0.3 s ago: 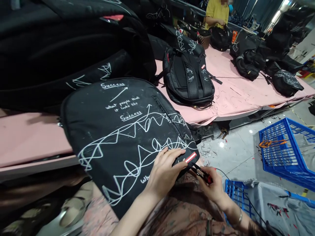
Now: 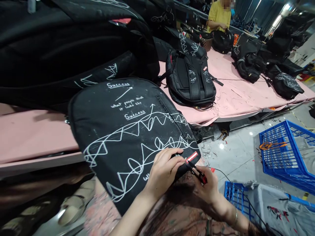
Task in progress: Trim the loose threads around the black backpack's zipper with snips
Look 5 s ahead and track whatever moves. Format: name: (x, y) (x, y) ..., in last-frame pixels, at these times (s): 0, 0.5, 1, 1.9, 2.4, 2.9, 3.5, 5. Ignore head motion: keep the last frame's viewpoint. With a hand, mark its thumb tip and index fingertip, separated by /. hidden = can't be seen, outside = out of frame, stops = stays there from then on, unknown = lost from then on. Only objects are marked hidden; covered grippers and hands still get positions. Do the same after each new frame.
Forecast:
red-handled thread snips: (197, 172) (196, 173) (209, 149) (204, 150) (202, 150) (202, 150) (202, 150) (202, 147)
left hand: (180, 161)/(184, 163) (185, 161)/(187, 164) (191, 183)/(190, 190) (198, 193)/(204, 191) (198, 191)/(203, 189) (199, 191)/(203, 190) (198, 190)/(202, 191) (198, 181)/(198, 186)
right hand: (195, 177)/(196, 169) (194, 176)/(195, 168) (209, 153)/(209, 148) (205, 149)/(203, 149) (204, 150)/(201, 149) (203, 150)/(202, 150) (202, 151)/(199, 150) (204, 148)/(203, 147)

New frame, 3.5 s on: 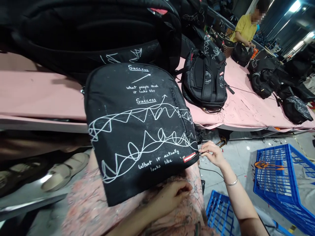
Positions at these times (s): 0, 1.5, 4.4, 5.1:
red-handled thread snips: (202, 153) (203, 150) (199, 149) (195, 151)
left hand: (188, 194)/(192, 196) (191, 185)/(190, 190) unknown

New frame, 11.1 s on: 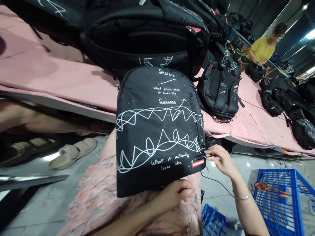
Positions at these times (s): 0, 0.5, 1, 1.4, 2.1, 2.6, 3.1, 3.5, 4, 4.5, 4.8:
red-handled thread snips: (206, 155) (205, 156) (200, 158) (203, 156) (202, 156) (205, 154) (199, 155) (202, 156) stops

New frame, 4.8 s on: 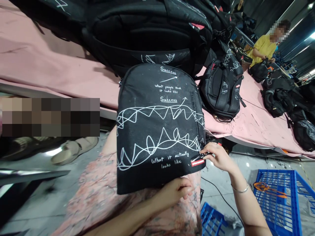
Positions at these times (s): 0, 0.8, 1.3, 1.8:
left hand: (192, 189)/(192, 196) (190, 168)/(191, 167) (179, 163)/(172, 178) (186, 175)/(187, 182)
right hand: (203, 157)/(201, 155) (207, 160)/(204, 156) (212, 159)/(208, 154) (206, 157)/(203, 154)

